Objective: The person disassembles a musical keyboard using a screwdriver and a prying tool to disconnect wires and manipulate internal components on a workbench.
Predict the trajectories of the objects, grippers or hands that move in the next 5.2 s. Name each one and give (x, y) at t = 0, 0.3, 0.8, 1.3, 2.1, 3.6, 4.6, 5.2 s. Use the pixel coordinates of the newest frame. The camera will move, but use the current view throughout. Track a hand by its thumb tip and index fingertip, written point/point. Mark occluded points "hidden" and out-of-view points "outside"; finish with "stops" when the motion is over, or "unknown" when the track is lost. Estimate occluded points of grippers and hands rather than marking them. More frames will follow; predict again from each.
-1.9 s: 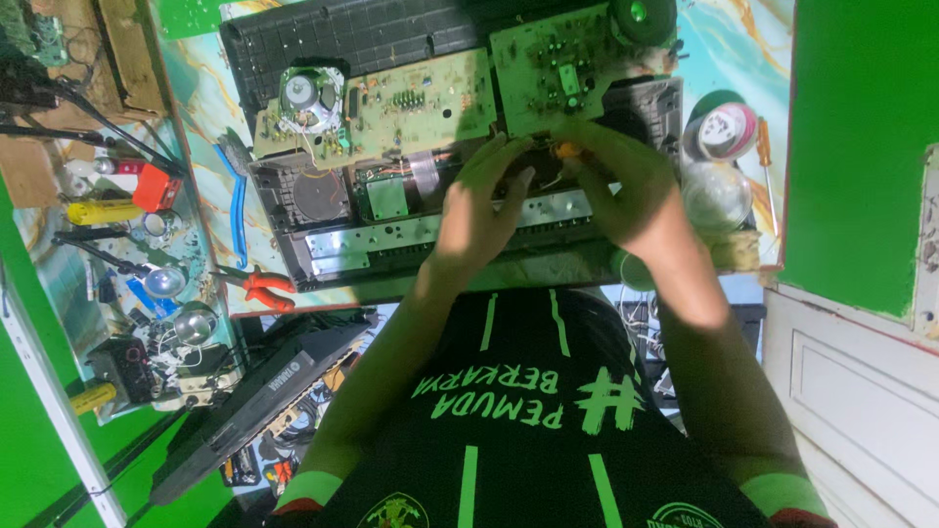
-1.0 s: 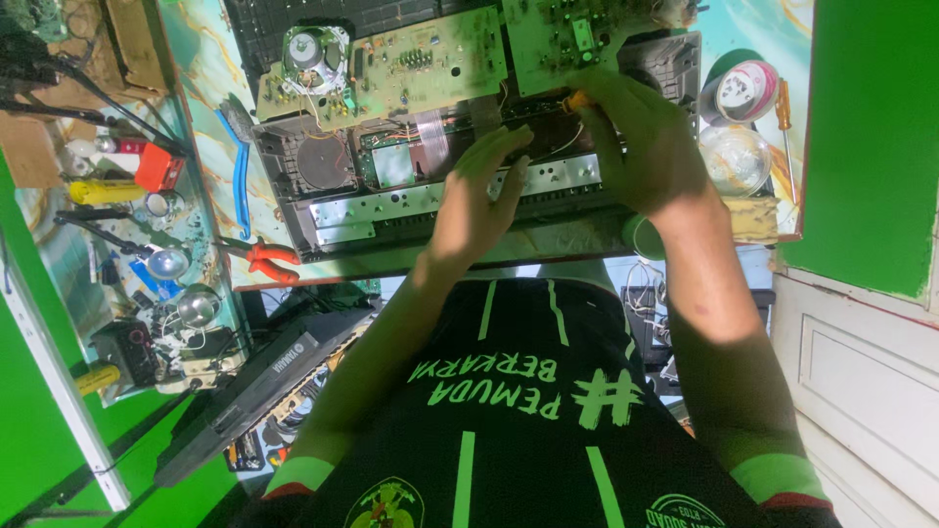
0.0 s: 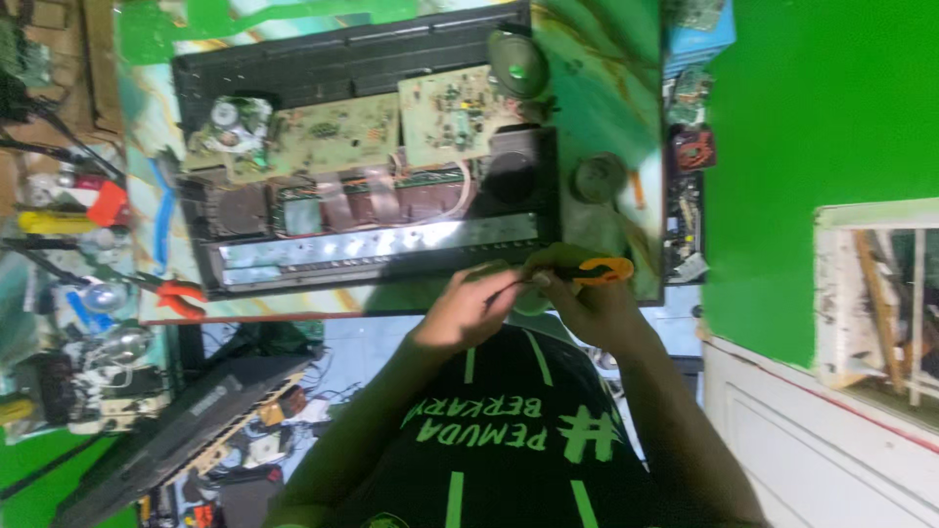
orange and black screwdriver: (575, 273) (676, 310) (607, 293) (552, 279) (552, 270) (554, 278) (581, 298) (587, 310)
small round white cup: (530, 301) (530, 301) (481, 283) (467, 274) (463, 272) (469, 272) (474, 279) (585, 309)
left hand: (509, 292)/(523, 279) (537, 306)/(553, 288) (475, 289)/(479, 266) (480, 292)/(474, 262) (473, 290)/(476, 261) (480, 282)/(476, 268) (456, 267)/(458, 265) (445, 256)/(450, 246)
right hand: (545, 282)/(540, 270) (586, 304)/(582, 296) (536, 281)/(532, 274) (511, 278)/(513, 276) (507, 279)/(509, 275) (500, 284)/(499, 280) (499, 280)/(500, 271) (492, 280)/(492, 267)

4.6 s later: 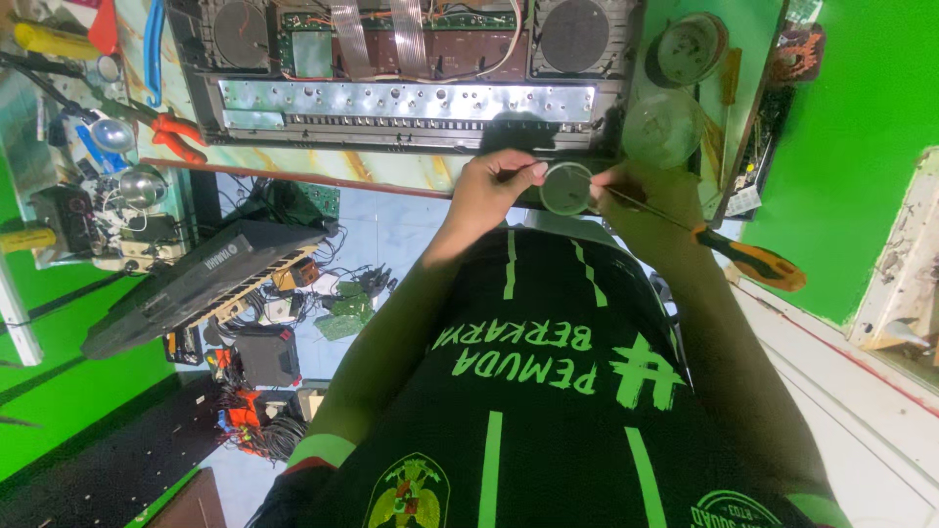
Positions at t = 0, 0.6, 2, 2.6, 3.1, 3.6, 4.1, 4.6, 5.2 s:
orange and black screwdriver: (698, 233) (710, 249) (700, 271) (722, 264) (713, 269) (707, 268) (708, 254) (695, 252) (685, 225)
small round white cup: (566, 188) (695, 246) stops
tiny screw: hidden (534, 151) (543, 131) (548, 149) (556, 131) (579, 122) (581, 120) (588, 106) (586, 123)
left hand: (540, 170)/(541, 167) (528, 153)/(536, 142) (526, 134)/(546, 123) (540, 150)/(550, 149) (542, 125)/(558, 128) (563, 119)/(583, 120) (570, 111)/(594, 115) (578, 105)/(601, 103) (539, 119)/(549, 103)
right hand: (597, 194)/(599, 184) (594, 194)/(596, 177) (592, 180)/(596, 172) (600, 190)/(599, 187) (603, 180)/(610, 168) (611, 175)/(622, 163) (618, 162)/(629, 151) (625, 165)/(628, 148) (614, 161)/(617, 151)

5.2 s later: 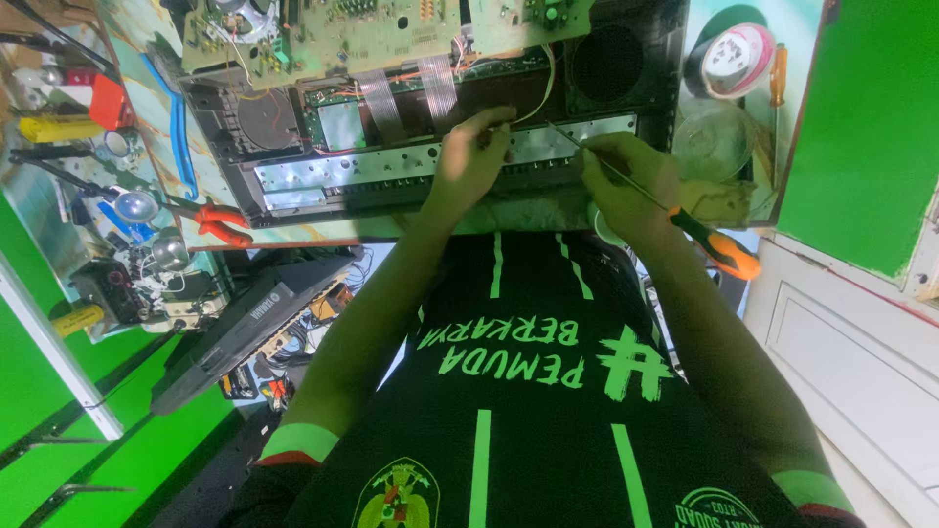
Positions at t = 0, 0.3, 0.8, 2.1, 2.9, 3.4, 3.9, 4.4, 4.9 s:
orange and black screwdriver: (668, 210) (641, 200) (633, 196) (633, 191) (588, 170) (564, 188) (533, 163) (547, 175) (546, 173)
left hand: (506, 126)/(515, 109) (513, 143)/(513, 111) (517, 154)/(515, 116) (526, 151)/(522, 115) (577, 186)/(572, 131) (571, 196)/(584, 136) (553, 149)/(568, 139) (568, 178)/(567, 129) (554, 188)/(549, 140)
right hand: (585, 157)/(587, 147) (569, 156)/(569, 150) (565, 157)/(565, 146) (570, 151)/(570, 143) (562, 172)/(561, 163) (574, 181)/(572, 167) (567, 185)/(548, 140) (536, 186)/(552, 157) (550, 194)/(547, 151)

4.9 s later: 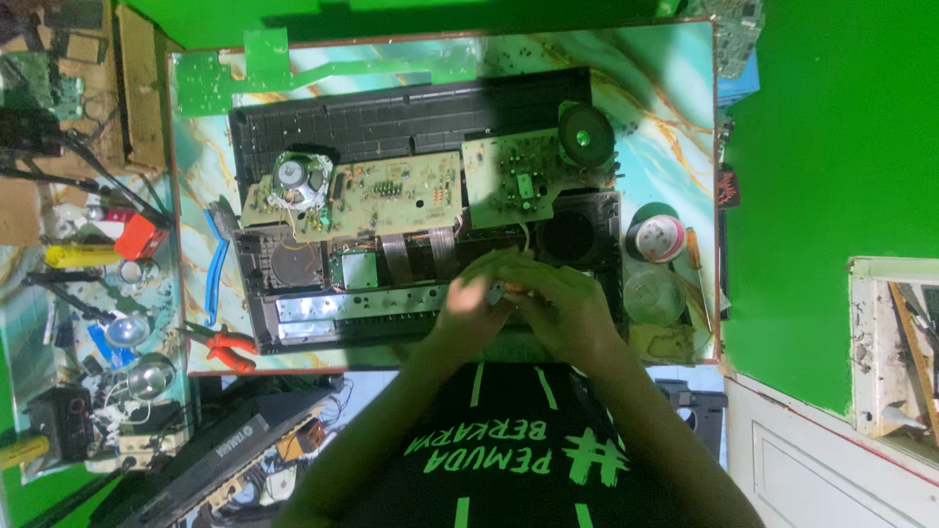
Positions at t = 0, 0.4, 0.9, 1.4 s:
left hand: (521, 301)/(515, 264) (518, 286)/(523, 263) (507, 282)/(518, 252) (506, 274)/(506, 243)

